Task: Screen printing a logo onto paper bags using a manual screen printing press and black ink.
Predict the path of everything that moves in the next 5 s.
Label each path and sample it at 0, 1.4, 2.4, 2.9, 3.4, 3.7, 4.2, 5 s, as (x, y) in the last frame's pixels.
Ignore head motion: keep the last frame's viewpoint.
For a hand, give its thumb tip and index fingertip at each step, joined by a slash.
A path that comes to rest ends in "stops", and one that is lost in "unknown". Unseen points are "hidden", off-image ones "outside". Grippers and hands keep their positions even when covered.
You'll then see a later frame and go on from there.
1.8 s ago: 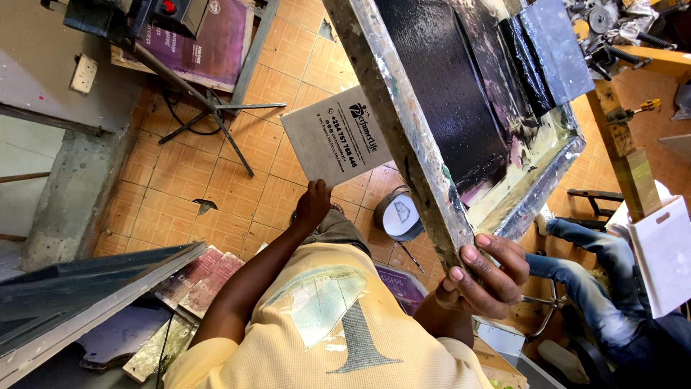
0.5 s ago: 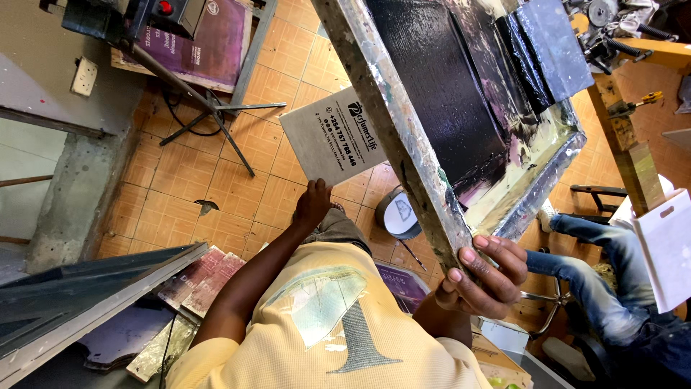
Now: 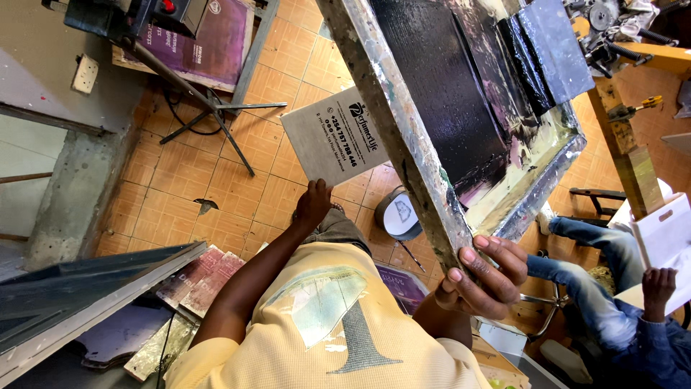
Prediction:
right hand: (454, 279)/(455, 273) (455, 280)/(458, 276) (455, 279)/(455, 272) (453, 280)/(455, 273) (447, 272)/(446, 273) (449, 274)/(445, 275) (449, 270)/(444, 274) (436, 267)/(442, 264)

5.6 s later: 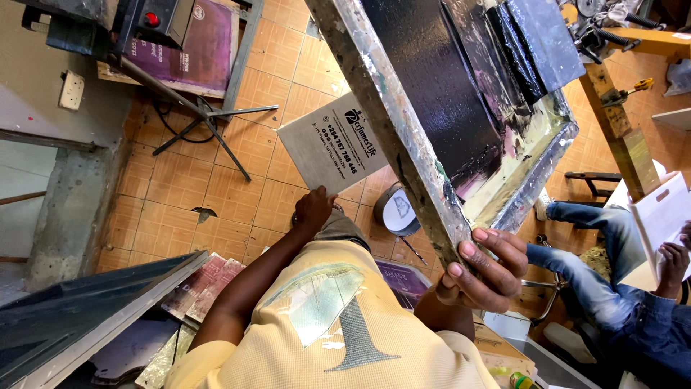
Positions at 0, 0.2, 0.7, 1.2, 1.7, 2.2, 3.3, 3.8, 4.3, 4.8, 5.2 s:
ink-stained screen printing frame: (452, 100) (453, 101) (451, 104) (453, 110) stops
right hand: (445, 274)/(448, 269) (445, 273)/(450, 269) (442, 277)/(447, 274) (450, 280)/(451, 280) (453, 282)/(452, 284) (452, 278)/(453, 283) (460, 283)/(458, 285) (455, 287)/(457, 286) (460, 285)/(459, 286) (453, 284)/(454, 285) (454, 286)/(455, 285)

